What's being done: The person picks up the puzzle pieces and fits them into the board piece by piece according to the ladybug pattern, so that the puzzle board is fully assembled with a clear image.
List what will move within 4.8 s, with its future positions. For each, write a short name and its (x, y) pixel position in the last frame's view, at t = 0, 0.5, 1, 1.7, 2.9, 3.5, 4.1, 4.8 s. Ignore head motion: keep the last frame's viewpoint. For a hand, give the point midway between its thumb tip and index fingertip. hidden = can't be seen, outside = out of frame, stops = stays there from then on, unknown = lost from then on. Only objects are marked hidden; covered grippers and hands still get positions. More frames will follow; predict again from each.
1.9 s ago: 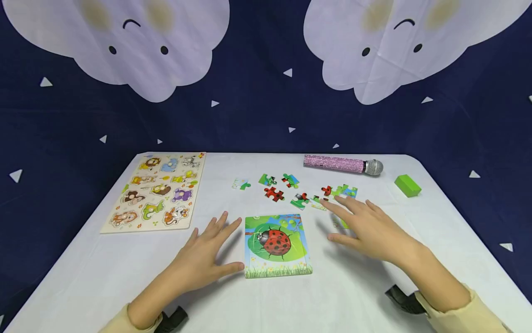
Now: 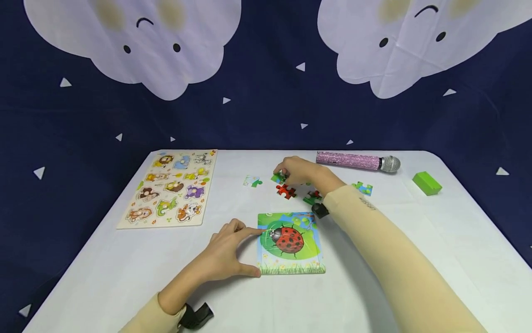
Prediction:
green puzzle piece with ladybug head: (278, 178) (280, 176) (282, 177) (283, 180) (282, 191) (276, 217) (277, 224) (276, 223)
right hand: (282, 178) (282, 178) (282, 178) (285, 180) (286, 191) (280, 216) (274, 228) (272, 227)

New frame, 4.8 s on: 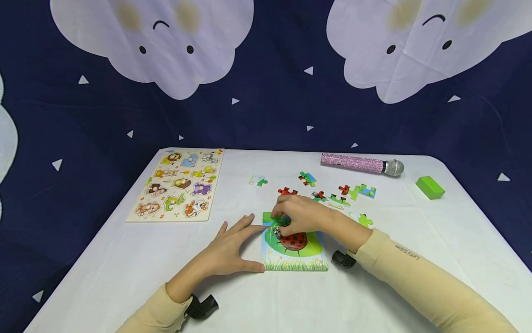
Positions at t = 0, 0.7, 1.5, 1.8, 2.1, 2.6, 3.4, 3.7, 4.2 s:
right hand: (277, 226) (276, 225) (301, 180) (304, 176) (307, 175) (309, 178) stops

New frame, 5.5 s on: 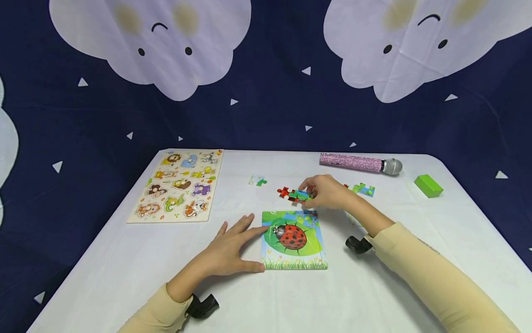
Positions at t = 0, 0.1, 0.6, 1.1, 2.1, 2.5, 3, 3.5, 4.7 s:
blue-green puzzle piece with red tab: (299, 195) (298, 198) (292, 214) (294, 220) (292, 220) stops
right hand: (302, 199) (300, 202) (296, 215) (293, 225) (292, 225) (292, 225) (291, 225) (292, 226) (329, 194)

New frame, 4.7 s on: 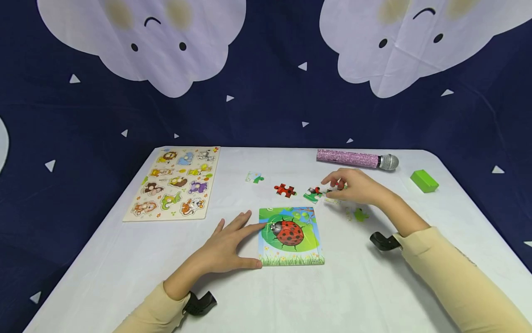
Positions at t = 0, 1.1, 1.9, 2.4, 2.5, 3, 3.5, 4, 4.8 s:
right hand: (326, 191) (364, 187) (369, 188) (371, 189) (371, 188) (371, 187) (372, 189) (372, 189) (357, 188)

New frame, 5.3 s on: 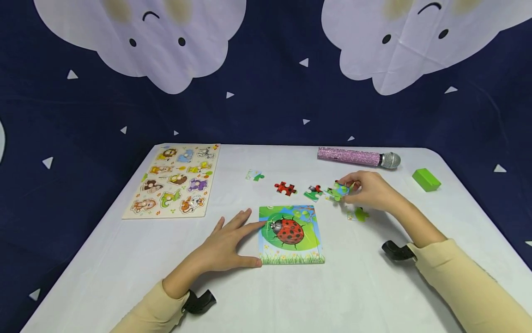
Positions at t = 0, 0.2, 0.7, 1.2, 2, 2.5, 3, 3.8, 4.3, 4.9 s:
blue corner puzzle piece with green leaves: (338, 191) (335, 193) (323, 202) (313, 211) (305, 216) stops
right hand: (343, 192) (338, 194) (326, 201) (316, 210) (307, 218) (306, 219) (306, 219) (305, 219) (305, 219) (317, 194)

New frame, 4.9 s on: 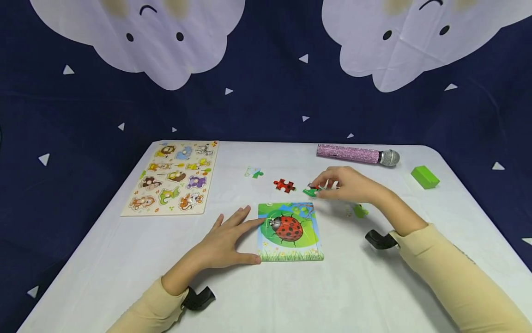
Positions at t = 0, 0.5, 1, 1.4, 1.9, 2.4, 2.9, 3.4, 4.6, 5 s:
right hand: (317, 192) (333, 180) (319, 187) (314, 189) stops

